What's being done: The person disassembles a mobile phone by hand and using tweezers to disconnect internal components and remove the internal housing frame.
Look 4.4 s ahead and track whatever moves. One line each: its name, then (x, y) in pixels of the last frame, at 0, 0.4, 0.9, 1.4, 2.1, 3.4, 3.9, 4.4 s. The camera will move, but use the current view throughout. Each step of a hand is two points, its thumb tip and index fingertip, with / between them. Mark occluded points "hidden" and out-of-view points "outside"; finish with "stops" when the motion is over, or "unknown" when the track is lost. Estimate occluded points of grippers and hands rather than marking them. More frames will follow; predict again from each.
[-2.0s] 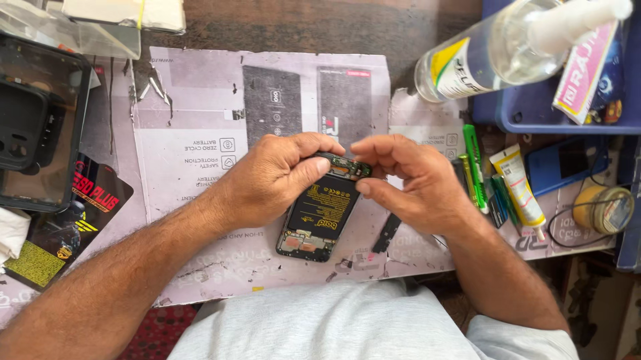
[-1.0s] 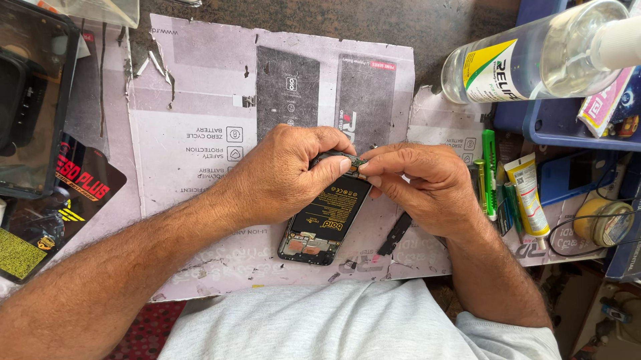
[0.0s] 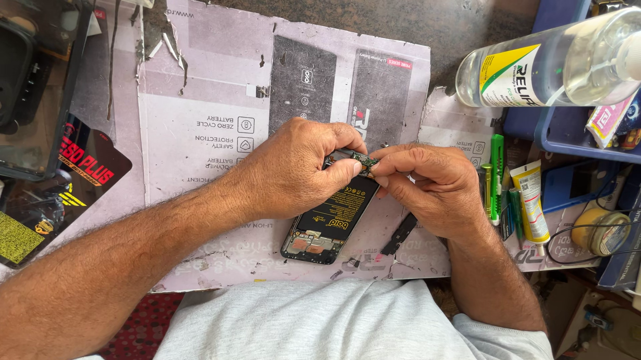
opened smartphone with exposed battery: (330, 208) (329, 208) (329, 208) (325, 211) (325, 211) (324, 215) stops
right hand: (385, 178)/(381, 172) (385, 178)/(378, 170) (382, 177)/(384, 158) (377, 178)/(380, 163) (376, 178)/(379, 164) (374, 185)/(375, 171) stops

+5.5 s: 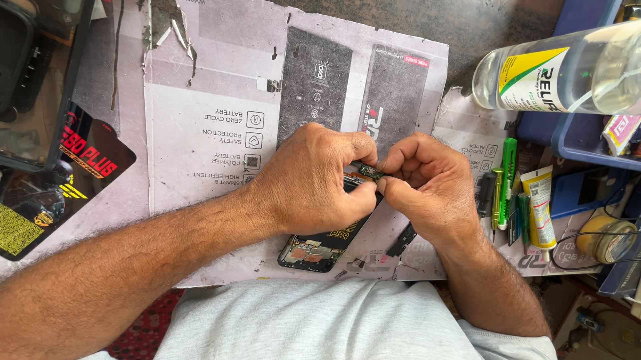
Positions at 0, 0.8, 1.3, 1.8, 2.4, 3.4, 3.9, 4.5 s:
opened smartphone with exposed battery: (332, 218) (331, 219) (330, 219) (331, 213) (342, 201) (332, 211) stops
metal tweezers: hidden hidden hidden hidden (456, 211) (520, 225) (441, 179) (435, 175)
left hand: (366, 187)/(367, 177) (361, 184)/(365, 174) (361, 186)/(366, 174) (337, 183)/(351, 165) (348, 167)/(354, 150) (349, 183)/(358, 152) stops
right hand: (383, 184)/(388, 170) (382, 187)/(387, 170) (382, 187)/(388, 171) (383, 182)/(391, 170) (483, 197)/(503, 187) (476, 221)/(490, 206) (431, 184)/(439, 173) (426, 181)/(435, 171)

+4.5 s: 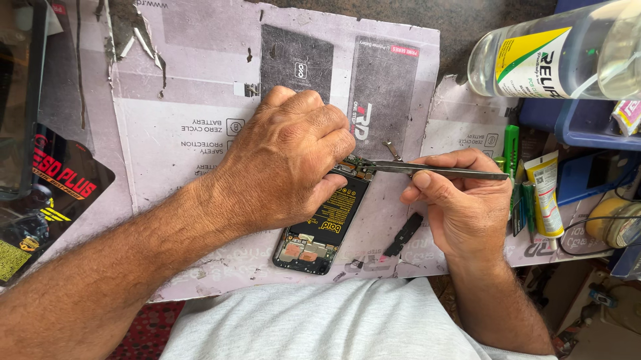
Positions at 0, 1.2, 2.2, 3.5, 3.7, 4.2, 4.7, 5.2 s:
metal tweezers: (436, 170) (394, 220) (393, 227) (395, 229) (418, 228) (458, 179) (467, 183) (424, 210)
left hand: (345, 185)/(346, 152) (342, 187)/(346, 150) (341, 175)/(345, 164) (343, 167)/(345, 163) (336, 167)/(344, 164) (329, 161)/(340, 165) (330, 161)/(343, 166) (336, 165)/(343, 169)
right hand: (426, 177)/(435, 166) (384, 216)/(395, 216) (380, 220)/(391, 218) (378, 222)/(394, 219) (406, 217)/(428, 218) (468, 185)/(452, 174) (473, 180)/(445, 178) (423, 212)/(430, 201)

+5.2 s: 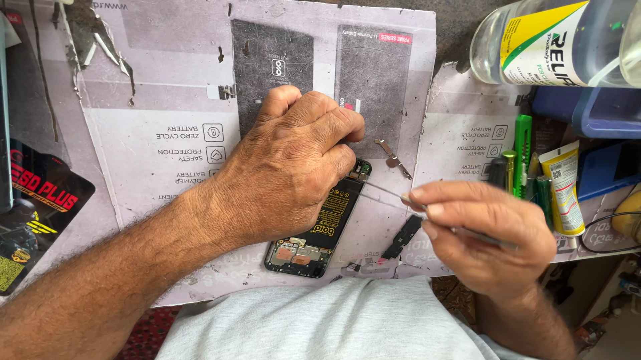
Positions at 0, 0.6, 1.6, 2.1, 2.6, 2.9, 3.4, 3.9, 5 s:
metal tweezers: (431, 213) (405, 226) (404, 223) (406, 222) (460, 218) (464, 218) (510, 203) (411, 165) (382, 159)
left hand: (333, 164)/(342, 168) (333, 164)/(343, 163) (344, 176)/(345, 167) (342, 173)/(345, 168) (339, 169)/(345, 171) (338, 169)/(345, 169) (336, 167)/(339, 175) (330, 171)/(333, 178) (338, 166)/(338, 170)
right hand: (430, 215)/(436, 205) (404, 250)/(407, 241) (404, 244)/(407, 237) (404, 244)/(409, 235) (455, 221)/(540, 182) (486, 220)/(476, 191) (439, 203)/(421, 181) (382, 168)/(379, 160) (362, 166)/(363, 164)

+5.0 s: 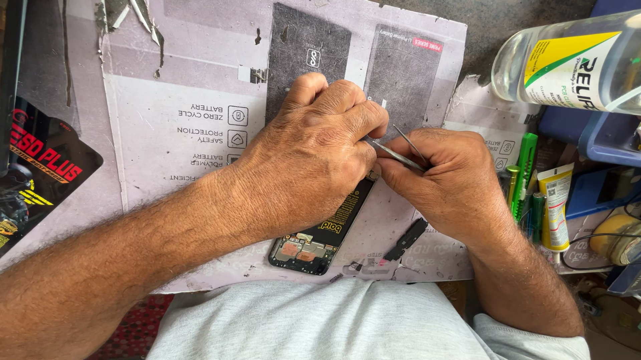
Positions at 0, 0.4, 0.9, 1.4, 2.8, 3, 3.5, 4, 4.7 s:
left hand: (365, 162)/(361, 165) (366, 164)/(357, 169) (360, 161)/(351, 169) (362, 163)/(353, 170) (360, 163)/(349, 174) (358, 162)/(346, 175) (360, 161)/(353, 170) (363, 164)/(355, 172) (362, 168)/(348, 173)
right hand: (382, 164)/(382, 162) (379, 166)/(383, 164) (379, 166)/(383, 167) (378, 166)/(386, 168) (376, 167)/(388, 170) (376, 168)/(391, 170) stops

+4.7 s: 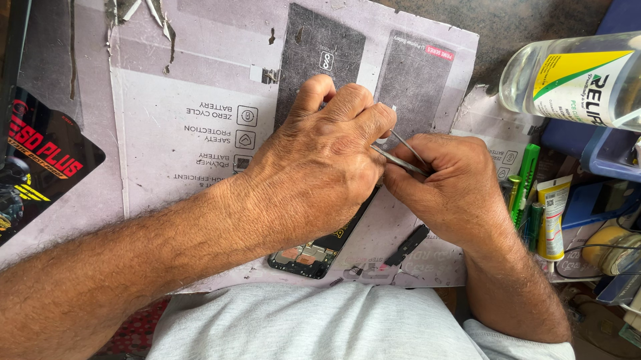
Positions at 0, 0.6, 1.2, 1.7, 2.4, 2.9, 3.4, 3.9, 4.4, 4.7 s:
opened smartphone with exposed battery: (329, 219) (326, 220) (325, 220) (325, 220) (326, 220) (328, 220) (332, 223) (332, 223) (337, 216) (347, 209)
metal tweezers: (407, 163) (403, 163) (402, 163) (400, 161) (398, 162) (409, 167) (456, 256) (462, 227) (443, 254) (445, 234)
left hand: (369, 170)/(353, 174) (366, 166)/(352, 172) (363, 173)/(346, 176) (364, 170)/(349, 174) (362, 168)/(349, 170) (367, 165)/(356, 166) (360, 173)/(359, 174) (360, 169)/(359, 178) (368, 156)/(362, 162) (365, 158)/(368, 154)
right hand: (388, 170)/(398, 177) (386, 172)/(397, 177) (384, 173)/(396, 173) (382, 171)/(395, 172) (381, 173)/(393, 173) (397, 172)/(395, 173) (416, 223)/(426, 222) (440, 247)/(496, 191) (428, 259)/(417, 237) (438, 239)/(427, 207)

